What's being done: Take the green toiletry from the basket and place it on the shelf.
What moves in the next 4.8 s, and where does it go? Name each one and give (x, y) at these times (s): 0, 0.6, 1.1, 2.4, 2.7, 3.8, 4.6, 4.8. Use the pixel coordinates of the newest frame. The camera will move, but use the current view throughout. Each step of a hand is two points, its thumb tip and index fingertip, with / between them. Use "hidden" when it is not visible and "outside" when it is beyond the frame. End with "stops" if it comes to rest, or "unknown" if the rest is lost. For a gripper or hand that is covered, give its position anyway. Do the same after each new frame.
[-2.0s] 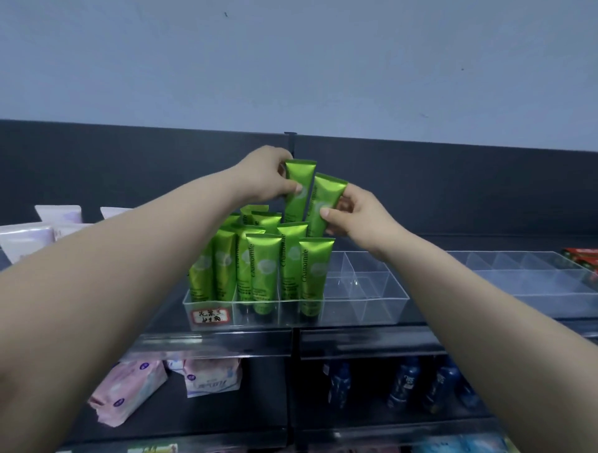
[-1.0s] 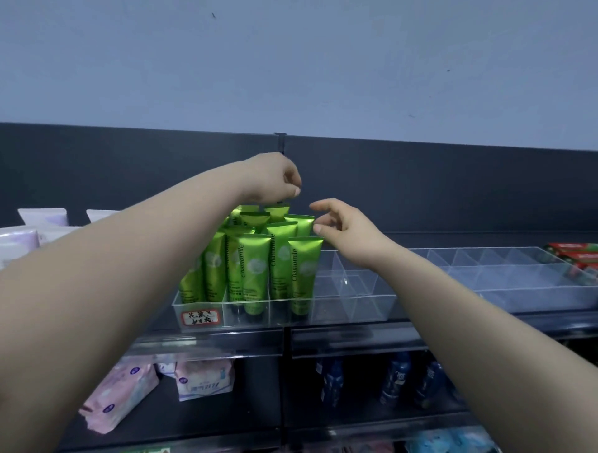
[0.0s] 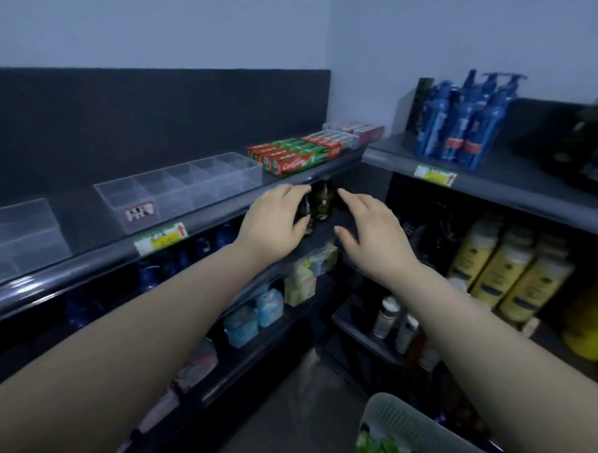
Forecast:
green tube with black cap: hidden hidden hidden outside outside (397, 409) (316, 370) (244, 350)
green tube with black cap: hidden hidden hidden hidden hidden (448, 436) (337, 351) (272, 321)
left hand: (306, 215)/(307, 182) (429, 325)/(430, 296) (401, 416)/(406, 396) outside outside (391, 416)/(403, 412) (339, 379)/(334, 364) (260, 354)/(267, 351)
right hand: (336, 227)/(342, 188) (472, 350)/(476, 317) outside/(468, 431) outside outside (469, 419)/(463, 409) (331, 341)/(325, 313) (253, 310)/(262, 304)

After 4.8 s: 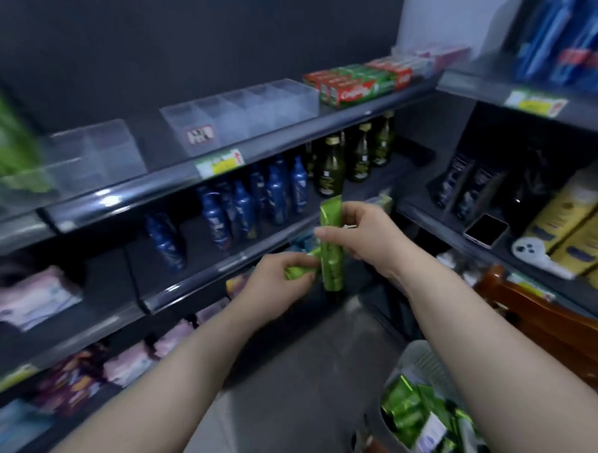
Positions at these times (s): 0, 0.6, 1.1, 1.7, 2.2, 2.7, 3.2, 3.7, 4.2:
green tube with black cap: (301, 269) (46, 182) outside outside (11, 117) (13, 126) stops
green tube with black cap: (331, 245) (152, 177) (33, 63) (38, 90) (63, 133) stops
left hand: (316, 275)/(323, 272) (63, 156)/(51, 149) outside (0, 58)/outside outside (26, 40)/(29, 28) (222, 142)/(224, 104) (400, 224)/(406, 190) (490, 343)/(494, 315)
right hand: (313, 231)/(322, 226) (132, 137)/(147, 144) (24, 24)/(26, 25) (26, 62)/(27, 63) (50, 109)/(53, 111) (62, 83)/(55, 46) (243, 152)/(255, 110) (447, 243)/(464, 205) (570, 379)/(582, 346)

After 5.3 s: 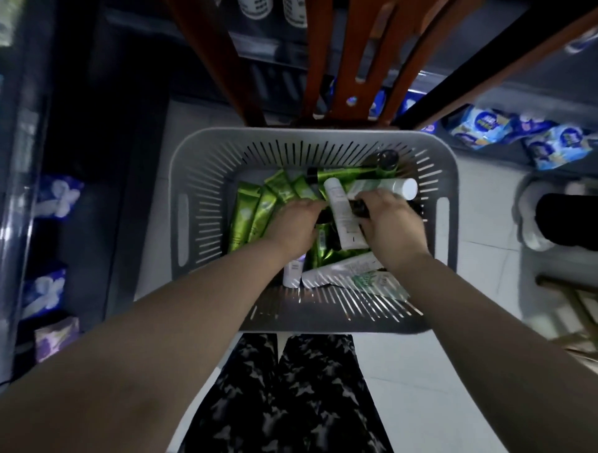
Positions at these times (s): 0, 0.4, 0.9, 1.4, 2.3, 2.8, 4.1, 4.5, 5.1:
green tube with black cap: hidden hidden (301, 227) (251, 236) hidden hidden hidden hidden hidden
green tube with black cap: hidden (385, 213) (377, 215) (353, 161) hidden hidden hidden hidden hidden
left hand: (312, 227)/(323, 200) (326, 235)/(328, 209) (317, 247)/(302, 225) (200, 250)/(209, 255) unknown
right hand: (366, 216)/(360, 191) (387, 221)/(407, 207) (407, 223)/(404, 207) (398, 222)/(380, 212) unknown

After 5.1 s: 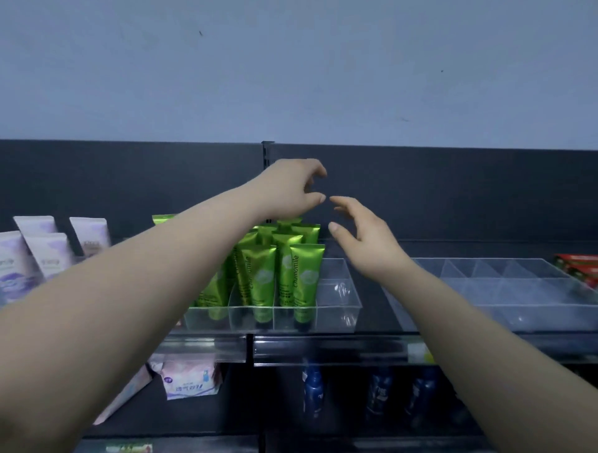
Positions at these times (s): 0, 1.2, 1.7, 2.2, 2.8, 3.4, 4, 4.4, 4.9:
left hand: (322, 193)/(324, 173) outside unknown

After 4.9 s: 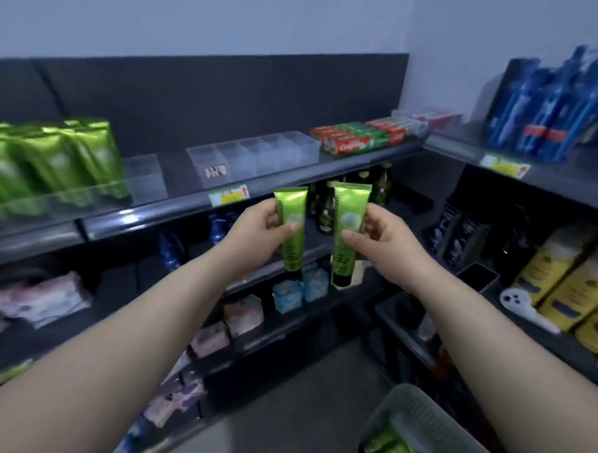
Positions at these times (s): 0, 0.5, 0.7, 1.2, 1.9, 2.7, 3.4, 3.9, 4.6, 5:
green tube with black cap: (292, 232) (122, 115) (92, 93) (125, 120) (132, 155) stops
green tube with black cap: (349, 234) (194, 142) (163, 123) (146, 123) (146, 157) stops
left hand: (298, 226)/(303, 217) (118, 105)/(112, 89) (87, 76)/(77, 71) (118, 99)/(109, 93) (113, 123)/(118, 123) (230, 172)/(236, 152) (398, 319)/(405, 299) (411, 431)/(419, 412) outside/(402, 436) (391, 452)/(396, 442)
right hand: (339, 232)/(339, 224) (186, 145)/(178, 129) (157, 126)/(145, 103) (146, 123)/(135, 105) (145, 145)/(143, 143) (248, 180)/(252, 156) (437, 353)/(443, 327) outside outside outside

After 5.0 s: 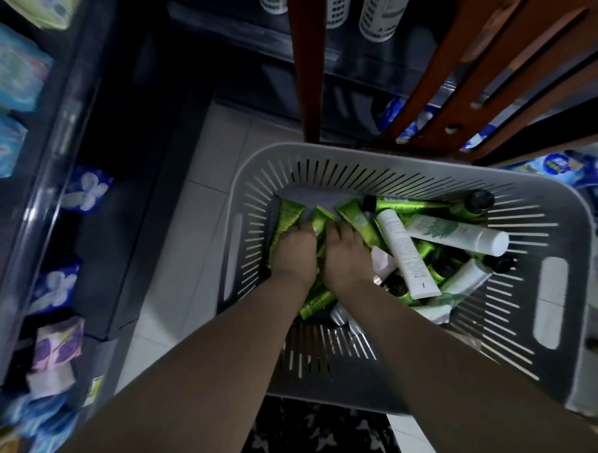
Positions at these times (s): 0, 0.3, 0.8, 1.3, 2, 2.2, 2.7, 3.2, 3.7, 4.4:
green tube with black cap: (319, 224) (318, 229) (299, 228) hidden hidden hidden hidden hidden hidden hidden
left hand: (301, 241)/(303, 219) (302, 240)/(301, 236) (302, 247)/(301, 237) unknown
right hand: (328, 252)/(332, 218) (317, 257)/(331, 216) (334, 259)/(334, 241) unknown

